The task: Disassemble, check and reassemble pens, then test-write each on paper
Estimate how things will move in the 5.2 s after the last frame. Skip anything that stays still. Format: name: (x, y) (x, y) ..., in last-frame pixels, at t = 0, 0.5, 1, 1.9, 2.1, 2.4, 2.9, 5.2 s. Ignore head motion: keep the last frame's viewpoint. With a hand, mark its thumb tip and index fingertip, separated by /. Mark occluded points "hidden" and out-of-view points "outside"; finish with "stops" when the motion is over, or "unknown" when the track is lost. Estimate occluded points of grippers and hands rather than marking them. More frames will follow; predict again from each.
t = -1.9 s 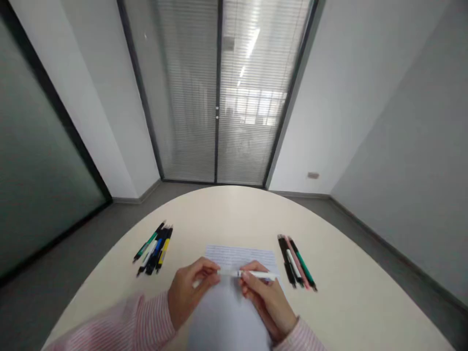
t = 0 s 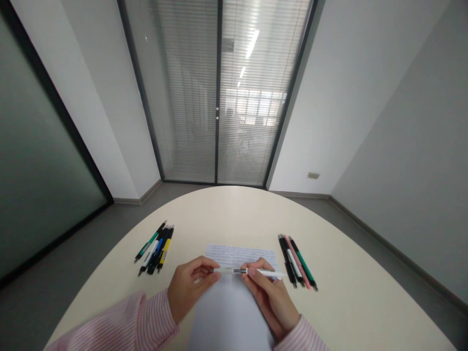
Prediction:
white pen barrel: (264, 273) (272, 269) (272, 270) (261, 277) (262, 274) (263, 272) (264, 275) (238, 279)
white pen front grip section: (223, 270) (214, 257) (209, 282) stops
ink refill with black end: (240, 271) (244, 262) (244, 261) (225, 260) (203, 267) (227, 298) stops
left hand: (219, 275)/(217, 271) (211, 257)/(208, 254) (215, 275)/(215, 265) (208, 257)/(208, 246) (212, 271)/(205, 244) (236, 344)/(233, 276) (231, 327)/(235, 280) (219, 348)/outside
right hand: (251, 269)/(253, 271) (259, 265)/(260, 265) (259, 263)/(261, 265) (245, 278)/(245, 272) (249, 274)/(249, 267) (250, 271)/(252, 267) (250, 269)/(249, 267) (239, 300)/(231, 297)

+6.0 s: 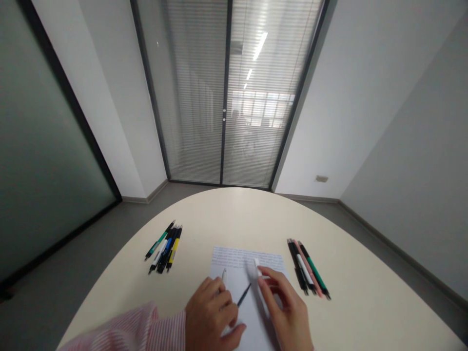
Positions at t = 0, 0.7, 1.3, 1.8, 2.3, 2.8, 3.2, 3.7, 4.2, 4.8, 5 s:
white pen barrel: (260, 273) (273, 279) (249, 302) (251, 300) (249, 304) (256, 296) (261, 300) (260, 302) (259, 300) (258, 303) (256, 295)
white pen front grip section: (223, 277) (223, 277) (223, 277) (223, 277) (224, 281) (224, 285) (226, 282) (221, 260) (221, 260) (232, 278) (230, 275)
ink refill with black end: (240, 303) (244, 287) (218, 267) (237, 279) (232, 286) (245, 270) (247, 274) (241, 278) (239, 278) (241, 287) (239, 282)
left hand: (244, 320)/(232, 325) (233, 292)/(231, 272) (225, 271)/(221, 262) (229, 280)/(232, 271) (225, 284)/(227, 285) (229, 290)/(230, 260) (228, 282)/(228, 266) (218, 254)/(208, 246) (219, 259)/(207, 251) (229, 279)/(217, 268) (228, 276)/(218, 265)
right hand: (259, 284)/(259, 274) (272, 287)/(277, 272) (249, 305)/(241, 293) (251, 301)/(243, 290) (249, 308)/(239, 294) (257, 296)/(250, 284) (259, 300)/(249, 278) (259, 303)/(246, 284) (259, 304)/(245, 285) (257, 306)/(246, 286) (255, 298)/(247, 290)

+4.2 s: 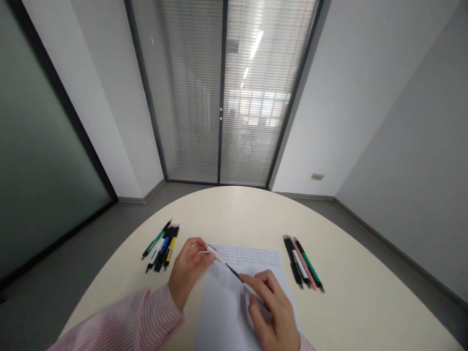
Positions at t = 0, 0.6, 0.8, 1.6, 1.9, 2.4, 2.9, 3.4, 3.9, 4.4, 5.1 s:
white pen barrel: (255, 293) (253, 296) (251, 289) (249, 281) (249, 280) (250, 276) (248, 279) (249, 275) (248, 279) (264, 270) (278, 255)
white pen front grip section: (216, 254) (226, 272) (224, 269) (228, 271) (228, 269) (227, 267) (227, 266) (225, 265) (225, 267) (238, 282) (260, 278)
left hand: (216, 255)/(204, 248) (225, 274)/(214, 264) (224, 272)/(214, 261) (226, 271)/(219, 267) (224, 268)/(219, 264) (224, 268)/(219, 262) (224, 267)/(219, 262) (222, 266)/(218, 261) (221, 266)/(216, 261) (227, 294)/(229, 278) (226, 320)/(227, 320)
right hand: (255, 297)/(241, 279) (253, 299)/(242, 280) (251, 292)/(243, 285) (252, 285)/(244, 278) (253, 281)/(246, 284) (249, 281)/(252, 277) (253, 278)/(249, 289) (251, 279)/(252, 278) (250, 281)/(247, 287) (274, 263)/(266, 270) (287, 231)/(289, 257)

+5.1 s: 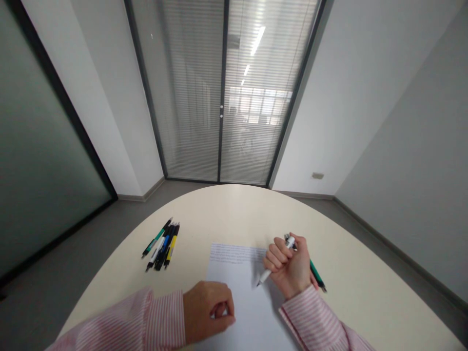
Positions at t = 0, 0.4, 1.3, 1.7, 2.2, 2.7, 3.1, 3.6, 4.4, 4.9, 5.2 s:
white pen barrel: (282, 254) (281, 254) (273, 255) (268, 255) (265, 254) (265, 253) (265, 252) (282, 259) (288, 273) (305, 267) (321, 237)
white pen front grip section: (263, 278) (263, 277) (251, 250) hidden hidden hidden hidden (253, 248) (273, 304) (294, 292) (333, 256)
right hand: (291, 231)/(292, 257) (291, 229)/(284, 251) (244, 248)/(245, 249) (242, 250)/(251, 264) (242, 251)/(250, 264) (244, 251)/(251, 264) (245, 252)/(252, 265) (262, 238)/(246, 246) (300, 248)/(295, 281) (322, 248)/(298, 250) (334, 257)/(332, 256)

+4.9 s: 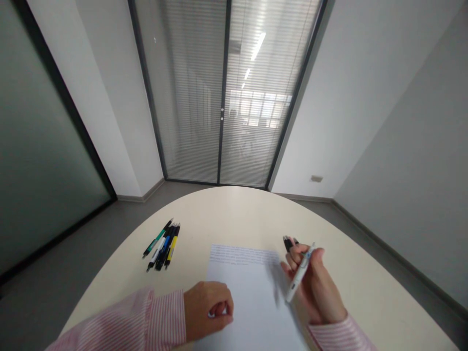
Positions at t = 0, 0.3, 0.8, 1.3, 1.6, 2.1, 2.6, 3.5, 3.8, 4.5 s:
white pen barrel: (303, 266) (319, 239) (309, 254) (309, 257) stops
white pen front grip section: (292, 291) (330, 257) (327, 265) (324, 275) (321, 282) stops
yellow and black pen: (173, 247) (173, 247) (173, 247) (173, 247) (173, 247) (173, 247) (182, 249) (203, 254) (229, 275) (247, 269)
small metal pen tip cone: hidden hidden hidden hidden hidden hidden hidden (199, 221) (204, 263) (221, 265)
left hand: (226, 319)/(228, 320) (227, 320)/(228, 321) (229, 319)/(229, 320) (228, 319)/(229, 320) (227, 320)/(228, 319) (228, 317)/(228, 321) (190, 241)/(190, 244) (206, 244)/(202, 251) (232, 276)/(224, 269) (222, 268)/(221, 264)
right hand: (319, 248)/(296, 251) (331, 258)/(329, 257) (317, 266)/(318, 266) (303, 263)/(304, 268) (240, 304)/(244, 318) (238, 301)/(241, 315) (238, 303)/(243, 318) (237, 296)/(239, 306) (249, 285)/(247, 275) (260, 269)/(255, 265)

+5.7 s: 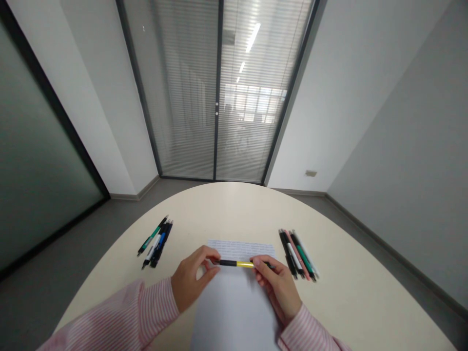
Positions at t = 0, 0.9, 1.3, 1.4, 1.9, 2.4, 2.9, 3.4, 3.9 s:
yellow and black pen: (243, 264) (244, 263) (249, 268) (254, 276) (256, 275) (262, 280) (267, 274) (263, 282) (271, 274)
small metal pen tip cone: (217, 262) (218, 260) (220, 271) (223, 278) (225, 276) (223, 280) (214, 264) stops
thin ink refill with spring: hidden hidden hidden hidden hidden hidden hidden (226, 284) (232, 271)
left hand: (216, 266)/(218, 260) (215, 264)/(218, 253) (219, 268)/(219, 276) (221, 274)/(222, 278) (221, 276)/(223, 276) (222, 280)/(225, 281) (210, 266)/(220, 262) (226, 286)/(229, 285) (218, 274)/(218, 281)
right hand: (254, 260)/(251, 262) (257, 259)/(253, 258) (253, 265)/(247, 264) (248, 274)/(243, 270) (250, 273)/(247, 273) (254, 282)/(256, 282) (259, 271)/(261, 273) (253, 284)/(249, 280) (264, 271)/(261, 274)

